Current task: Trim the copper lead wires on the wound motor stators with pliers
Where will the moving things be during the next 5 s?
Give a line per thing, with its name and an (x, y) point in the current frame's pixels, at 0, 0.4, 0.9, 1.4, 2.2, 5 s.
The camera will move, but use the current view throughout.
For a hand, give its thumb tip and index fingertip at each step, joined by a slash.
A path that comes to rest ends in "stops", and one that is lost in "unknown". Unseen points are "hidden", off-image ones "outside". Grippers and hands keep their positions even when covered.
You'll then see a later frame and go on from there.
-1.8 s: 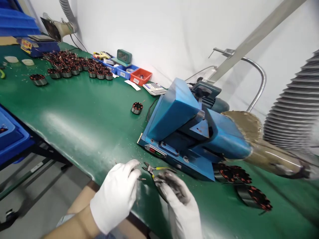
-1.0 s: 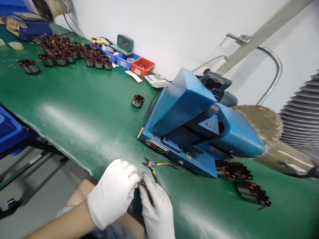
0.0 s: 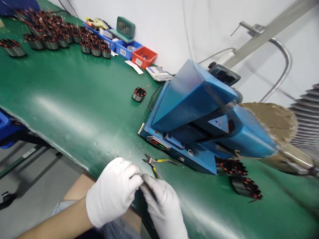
copper-wound motor stator: (131, 186) (132, 189) (130, 188) (132, 192) (128, 180) (130, 182)
left hand: (136, 185)/(138, 185) (135, 185)/(136, 187) (134, 185)/(136, 187) (134, 183)/(138, 186) (134, 176)/(136, 179) (132, 178)/(136, 182)
right hand: (139, 186)/(142, 179) (135, 192)/(140, 200) (142, 187)/(147, 205) (141, 188)/(139, 202) (164, 178)/(157, 177) (159, 184)/(159, 202)

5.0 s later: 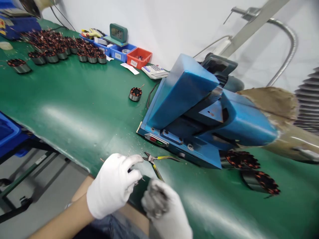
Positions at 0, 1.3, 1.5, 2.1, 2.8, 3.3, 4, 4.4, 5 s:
copper-wound motor stator: (128, 179) (123, 172) (139, 180) (130, 175) (128, 177) stops
left hand: (130, 175)/(135, 179) (111, 175)/(124, 166) (130, 185)/(143, 168) (131, 177)/(135, 178) (130, 180)/(137, 183) (131, 179)/(137, 181) (129, 181)/(134, 181) (132, 179)/(135, 180) (132, 181)/(134, 182)
right hand: (156, 180)/(158, 198) (151, 164)/(148, 165) (140, 178)/(140, 164) (156, 177)/(154, 175) (140, 183)/(136, 189) (145, 189)/(144, 178) (151, 185)/(150, 188) (143, 185)/(138, 180) (139, 184)/(139, 193)

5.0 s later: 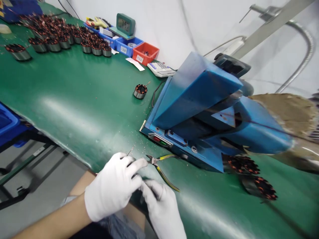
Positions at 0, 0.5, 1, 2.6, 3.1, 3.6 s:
yellow-handled cutting pliers: (158, 163) (158, 163) (158, 163) hidden (175, 195) (152, 189)
left hand: (134, 180)/(136, 181) (134, 180)/(138, 181) (132, 178)/(137, 181) (136, 176)/(138, 181) (134, 171)/(137, 172) (131, 172)/(140, 172)
right hand: (141, 183)/(141, 192) (146, 185)/(140, 183) (143, 185)/(143, 182) unknown

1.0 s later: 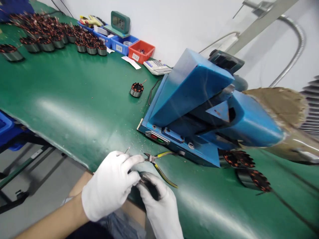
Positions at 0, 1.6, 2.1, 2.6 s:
yellow-handled cutting pliers: (156, 161) hidden (172, 192) (150, 186)
left hand: (130, 177)/(135, 179) (134, 174)/(136, 179) (132, 169)/(135, 170) (129, 170)/(138, 170)

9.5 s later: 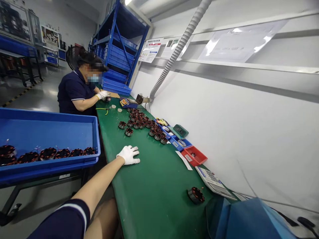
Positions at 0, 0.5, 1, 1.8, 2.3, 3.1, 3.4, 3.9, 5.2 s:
bunch of copper-wound stators: (158, 135) (158, 135) (158, 135) (161, 136) (150, 179) stops
pair of copper-wound stators: hidden hidden hidden (157, 124) (157, 124) (153, 168) (145, 220) stops
small cluster of copper-wound stators: hidden hidden hidden (155, 102) (155, 102) (155, 102) (155, 102) (152, 113) (143, 153)
left hand: (137, 156)/(137, 151) (133, 132)/(129, 126) (137, 145)/(138, 143) (136, 147)/(137, 142) (135, 148)/(137, 143) (135, 148)/(137, 143) (135, 148)/(137, 143) (135, 148)/(138, 142) (143, 150)/(142, 156)

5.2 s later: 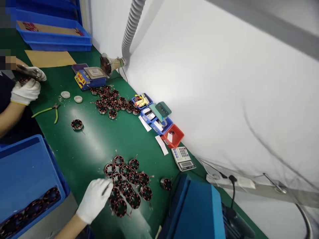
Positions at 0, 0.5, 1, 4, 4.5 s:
copper-wound motor stator: (114, 195) (114, 195) (115, 205) outside outside

